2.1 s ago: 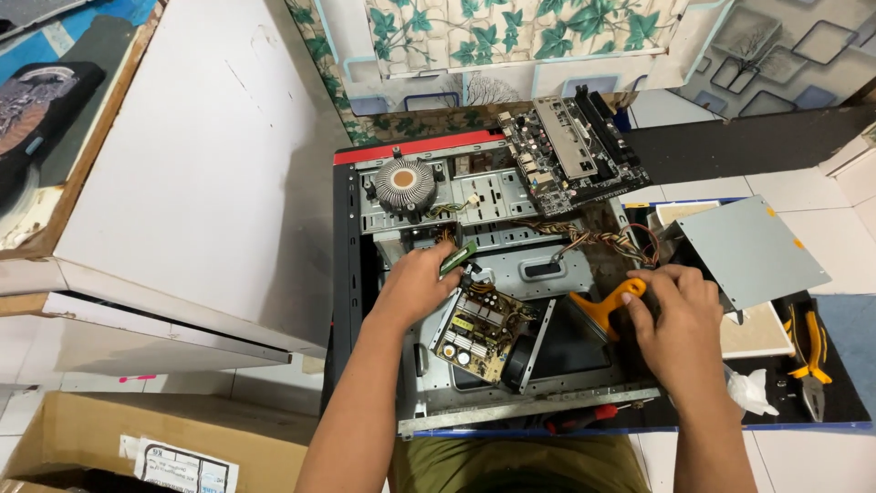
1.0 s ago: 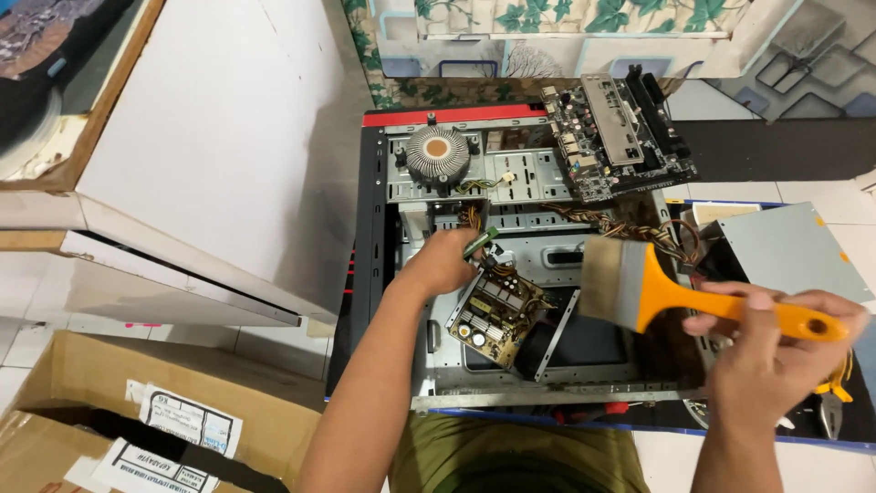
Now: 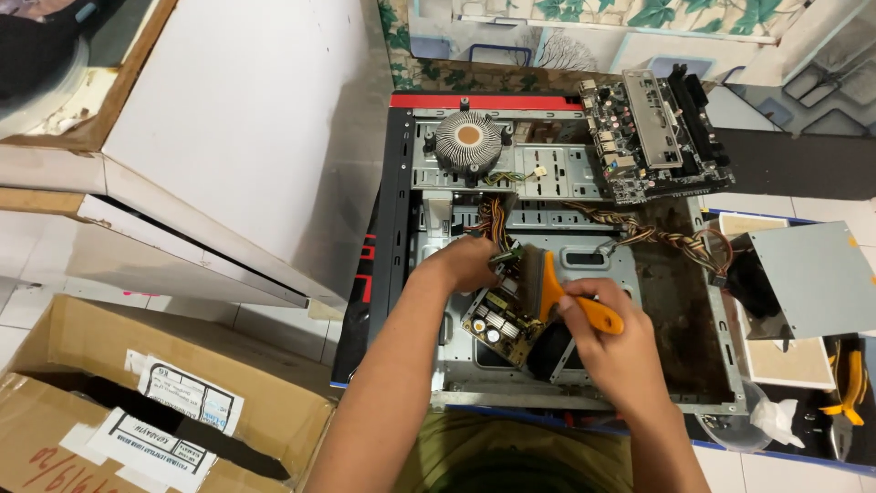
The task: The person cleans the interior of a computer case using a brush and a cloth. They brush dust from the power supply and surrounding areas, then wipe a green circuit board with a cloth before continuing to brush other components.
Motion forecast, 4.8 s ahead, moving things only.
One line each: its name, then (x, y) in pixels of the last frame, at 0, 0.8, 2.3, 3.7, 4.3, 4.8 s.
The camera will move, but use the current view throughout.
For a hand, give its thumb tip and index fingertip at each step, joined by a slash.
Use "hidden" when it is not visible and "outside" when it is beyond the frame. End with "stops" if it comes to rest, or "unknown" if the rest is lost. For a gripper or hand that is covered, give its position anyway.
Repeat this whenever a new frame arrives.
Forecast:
orange-handled paintbrush: (561, 294) (597, 294) (579, 308) (556, 300) (549, 304) (551, 307)
right hand: (568, 301)/(567, 295) (605, 297)/(599, 297) (573, 304)/(591, 327) (553, 308)/(565, 324) (544, 309)/(549, 310) (545, 313)/(540, 298)

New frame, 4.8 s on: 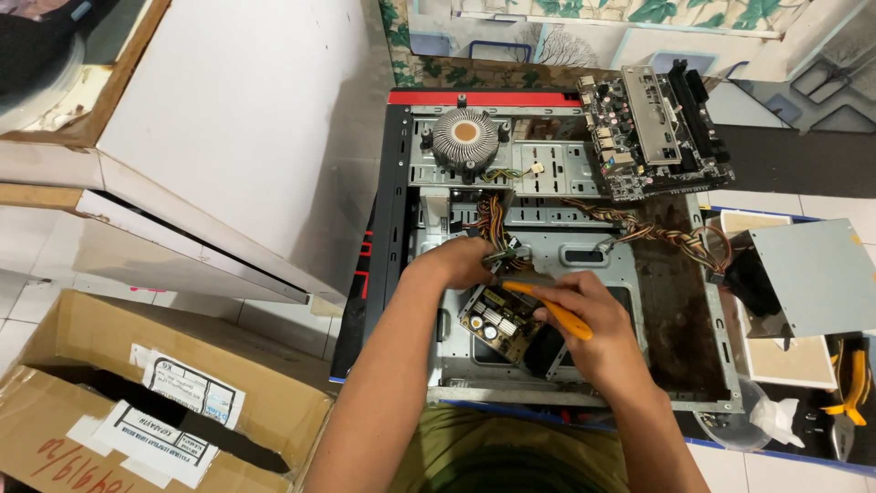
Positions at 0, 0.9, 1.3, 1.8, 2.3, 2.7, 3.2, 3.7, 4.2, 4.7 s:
orange-handled paintbrush: (546, 301) (578, 297) (553, 296) (564, 303) (586, 300) (585, 288) (574, 287) (569, 288) (558, 304) (561, 312)
right hand: (540, 308)/(536, 293) (564, 285)/(567, 304) (535, 302)/(539, 302) (554, 299)/(557, 307) (588, 287)/(584, 294) (583, 282)/(579, 283) (569, 286)/(563, 287) (557, 289)/(555, 291) (545, 302)/(540, 302) (550, 305)/(547, 310)

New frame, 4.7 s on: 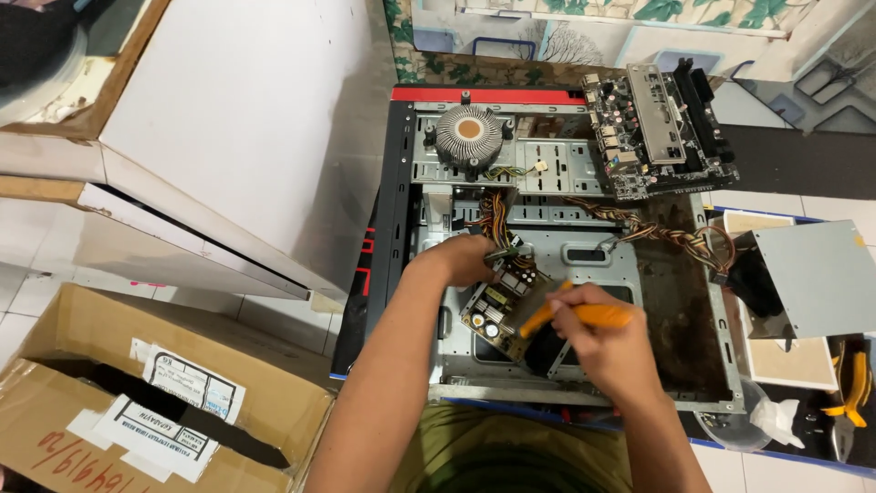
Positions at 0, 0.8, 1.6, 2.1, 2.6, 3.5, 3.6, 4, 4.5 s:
orange-handled paintbrush: (563, 312) (564, 302) (563, 308) (575, 290) (571, 297) (565, 309) (554, 312) (560, 313) (571, 308)
right hand: (552, 305)/(549, 309) (552, 302)/(546, 303) (550, 305)/(545, 310) (563, 294)/(556, 298) (568, 296)/(555, 297) (563, 320)/(550, 317) (557, 328)/(538, 324) (563, 327)/(547, 330) (572, 312)/(562, 307)

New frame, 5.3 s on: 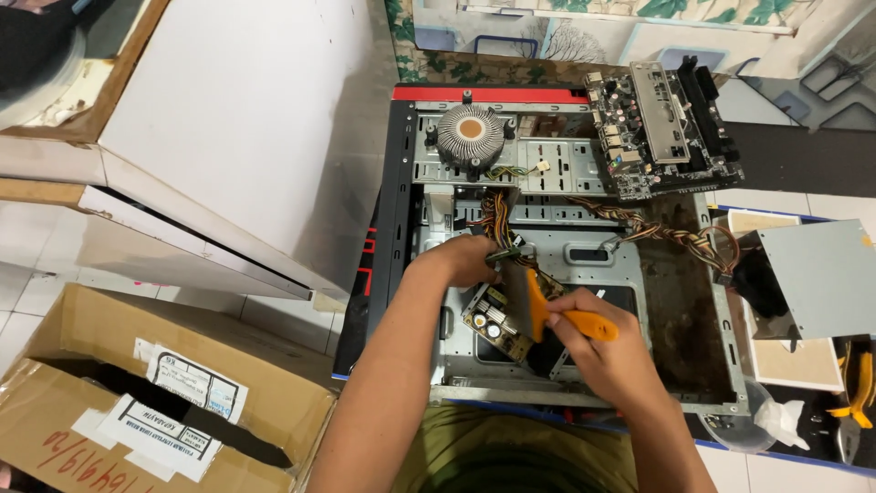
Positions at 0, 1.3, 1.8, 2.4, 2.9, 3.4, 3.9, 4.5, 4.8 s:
orange-handled paintbrush: (552, 311) (559, 308) (568, 309) (554, 315) (557, 313) (595, 284) (608, 284) (601, 284) (617, 280)
small green circuit board: (502, 253) (501, 252) (502, 253) (499, 254) (499, 254) (495, 257) (485, 251) (472, 242) (473, 245)
left hand: (496, 280)/(498, 270) (497, 279)/(499, 264) (501, 278)/(497, 266) (500, 279)/(495, 270) (502, 280)/(497, 269) (503, 280)/(495, 250) (486, 284)/(475, 273) (456, 286)/(451, 242) (452, 293)/(456, 254)
right hand: (553, 319)/(547, 316) (555, 321)/(559, 324) (572, 319)/(569, 323) (554, 322)/(557, 330) (558, 321)/(560, 326) (590, 302)/(593, 307) (613, 293)/(614, 293) (599, 297)/(604, 292) (606, 291)/(605, 288)

